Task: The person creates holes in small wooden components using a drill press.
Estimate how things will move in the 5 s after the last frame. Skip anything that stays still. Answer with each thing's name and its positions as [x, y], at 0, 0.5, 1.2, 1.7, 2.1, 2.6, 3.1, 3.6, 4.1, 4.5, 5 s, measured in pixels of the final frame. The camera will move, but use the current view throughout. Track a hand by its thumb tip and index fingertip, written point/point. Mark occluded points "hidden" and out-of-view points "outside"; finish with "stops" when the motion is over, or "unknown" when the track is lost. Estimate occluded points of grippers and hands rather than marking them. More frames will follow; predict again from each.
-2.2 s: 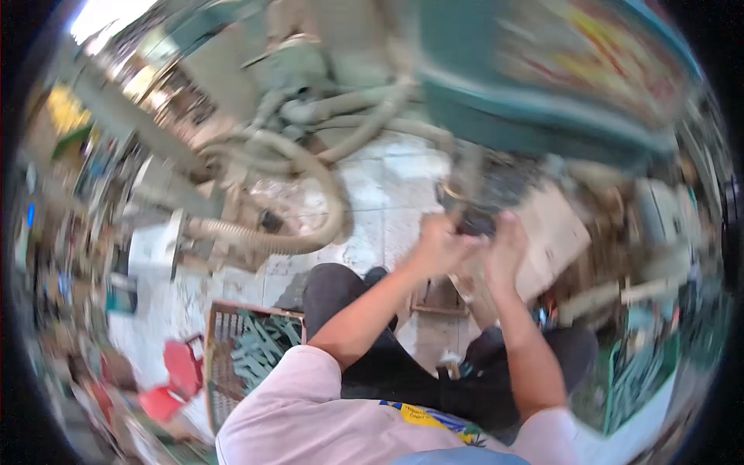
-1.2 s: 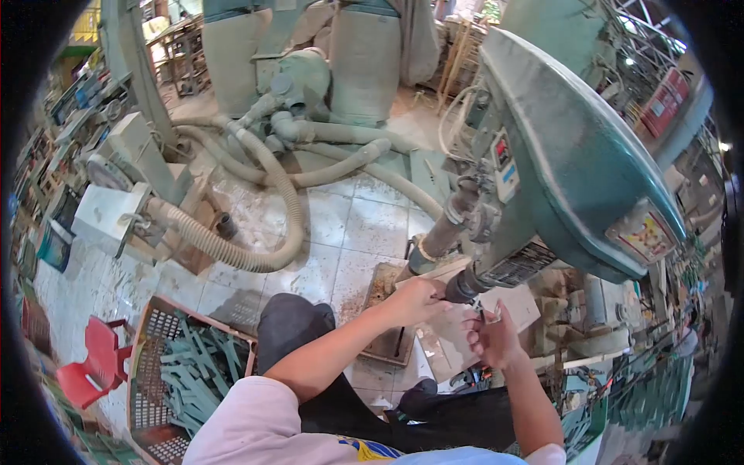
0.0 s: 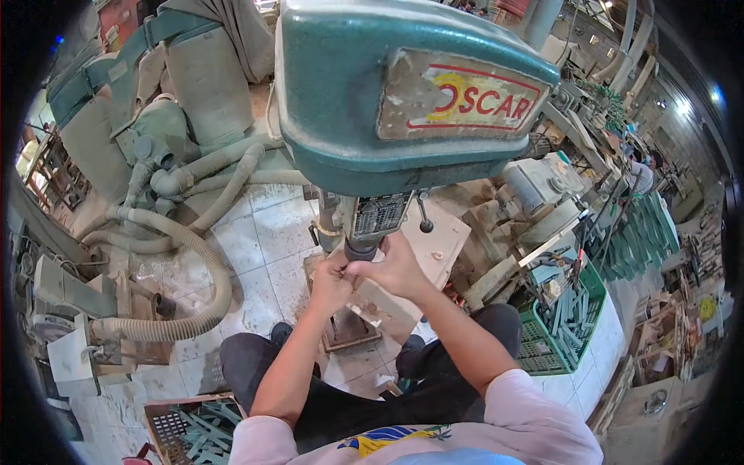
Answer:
long dark boring bit: hidden hidden hidden [366, 317] [526, 279] hidden hidden hidden hidden hidden hidden
thin twist drill bit: hidden hidden hidden hidden hidden hidden hidden hidden [356, 278] [357, 274] [362, 260]
black drill chuck: [359, 252] [356, 250] [357, 244] [358, 253] [358, 253] [358, 253] [358, 253] [358, 253] [357, 252] [343, 261] [345, 260]
left hand: [351, 269]/[359, 266] [352, 272]/[357, 274] [346, 273]/[349, 270] [365, 304]/[368, 302] [437, 327]/[436, 315] [426, 342]/[424, 334] [433, 336]/[431, 328] [429, 314]/[427, 306] [355, 296]/[353, 291] [352, 290]/[352, 279] [361, 269]/[360, 258]
right hand: [349, 267]/[352, 232] [342, 260]/[352, 237] [344, 265]/[366, 231] [368, 288]/[375, 251] [547, 260]/[542, 260] [571, 234]/[572, 233] [565, 249]/[566, 248] [498, 246]/[494, 226] [387, 252]/[379, 234] [357, 264]/[360, 226] [346, 266]/[363, 216]

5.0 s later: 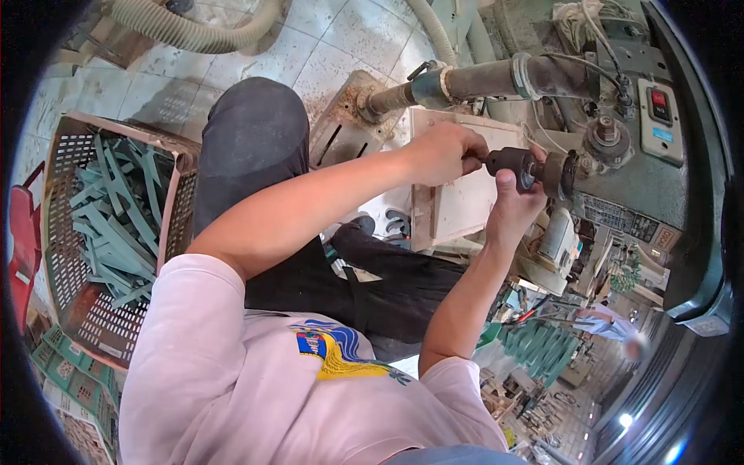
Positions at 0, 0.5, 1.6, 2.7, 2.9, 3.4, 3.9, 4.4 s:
black chuck key on a string: hidden hidden hidden hidden hidden [501, 106] [494, 134] [484, 166]
thin twist drill bit: [480, 160] [480, 161] [480, 161] [464, 159] stops
left hand: [474, 167]/[481, 158] [476, 170]/[482, 164] [479, 167]/[478, 165] [487, 195]/[513, 150] [459, 164]/[464, 133] [422, 157]/[421, 140] [465, 228]/[472, 198] [443, 217]/[441, 200]
right hand: [498, 167]/[538, 148] [517, 178]/[557, 144] [504, 175]/[554, 146] [515, 182]/[522, 142] [503, 134]/[514, 119] [493, 97]/[492, 92] [515, 195]/[516, 188] [487, 175]/[492, 163]

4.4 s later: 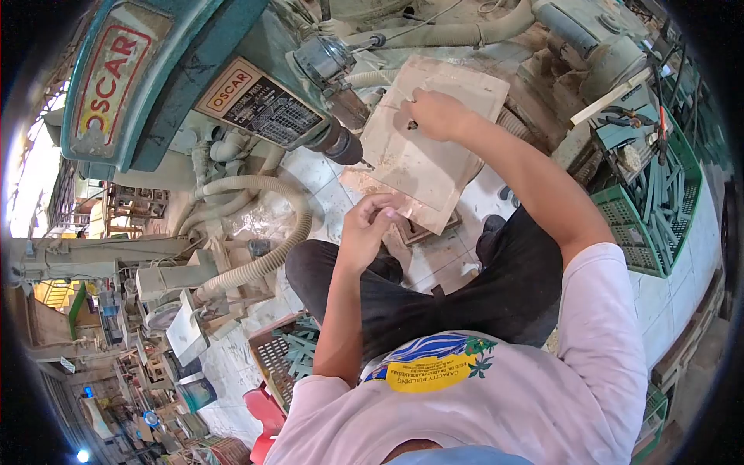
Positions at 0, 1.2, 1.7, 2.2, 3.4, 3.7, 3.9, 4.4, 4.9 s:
black chuck key on a string: [412, 124] [372, 152] [379, 137] [402, 140] hidden hidden hidden hidden hidden
drill press feed handle with yellow tape: hidden hidden hidden hidden [346, 16] [355, 12] [298, 1] [309, 6] [351, 26]
left hand: [392, 208]/[392, 196] [351, 154]/[340, 133] [359, 135]/[354, 130] [349, 149]/[338, 141] outside outside outside outside [422, 1]/outside
right hand: [420, 124]/[414, 112] [376, 154]/[382, 146] [371, 138]/[378, 138] [396, 145]/[399, 134] [358, 102]/[353, 114] [336, 90]/[330, 95] [313, 82]/[313, 93] [305, 79]/[310, 91] [323, 76]/[311, 82]

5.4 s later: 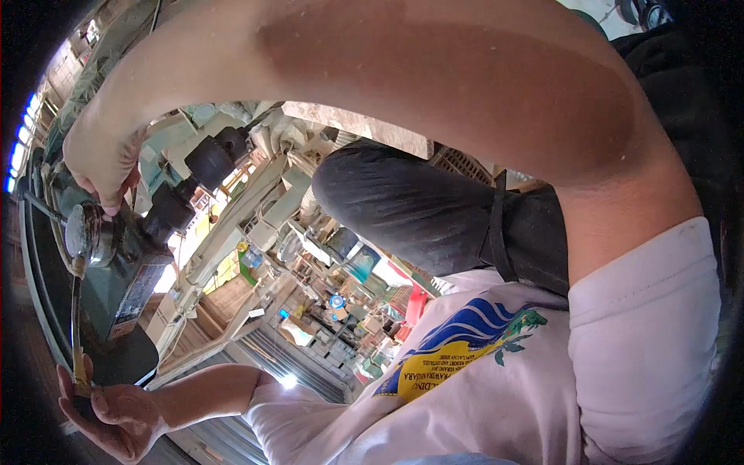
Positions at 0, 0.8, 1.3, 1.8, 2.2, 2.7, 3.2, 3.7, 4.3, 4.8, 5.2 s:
drill press feed handle with yellow tape: [77, 329] [76, 328] [77, 332] [77, 327] [76, 333] [77, 332] [78, 332] [76, 324] [82, 319] [80, 348] [82, 351]
right hand: [110, 222]/[122, 197] [114, 221]/[123, 195] [107, 214]/[127, 211] [101, 209]/[119, 229] [99, 199]/[110, 219] unknown

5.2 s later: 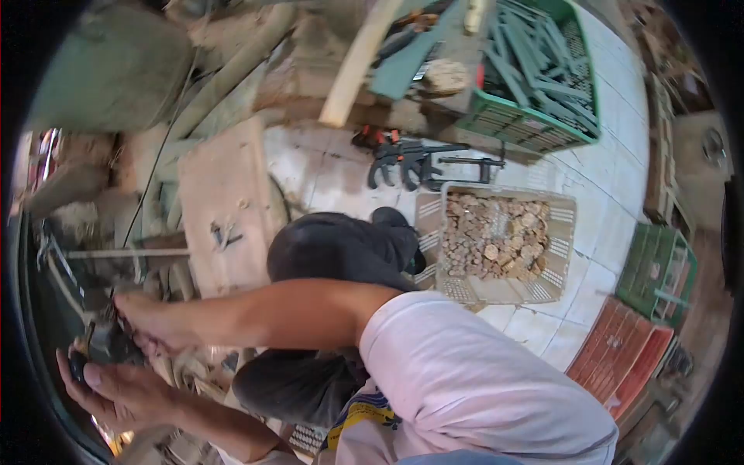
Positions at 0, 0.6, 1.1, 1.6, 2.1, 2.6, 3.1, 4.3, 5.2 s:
black chuck key on a string: [221, 237] [221, 237] [214, 248] hidden hidden hidden hidden hidden [219, 183]
right hand: [112, 296]/[127, 326] [159, 239]/[166, 227] [201, 278]/[204, 272] [204, 211]/[198, 208] [176, 255]/[185, 250] [141, 290]/[136, 282] [133, 318]/[139, 299] [167, 348]/[147, 314] [188, 351]/[197, 332]

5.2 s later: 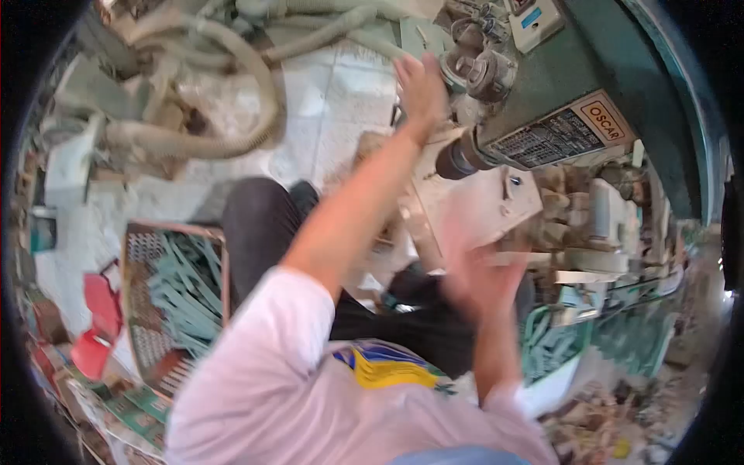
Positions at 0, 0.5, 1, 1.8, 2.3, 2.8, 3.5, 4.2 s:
small round wooden piece: hidden hidden hidden hidden [484, 344] [454, 289] [485, 251] [405, 204]
left hand: [418, 57]/[408, 60] [352, 94]/[349, 101] [279, 140]/[273, 146] [254, 178]/[236, 161] [271, 178]/[254, 164] [438, 289]/[444, 252] [479, 248]/[482, 237] [404, 210]/[402, 200]
right hand: [498, 230]/[450, 194] [525, 354]/[516, 330] [462, 372]/[458, 369] [430, 344]/[429, 348] [483, 350]/[487, 348] [463, 304]/[469, 285] [490, 253]/[497, 246] [686, 189]/[679, 159]

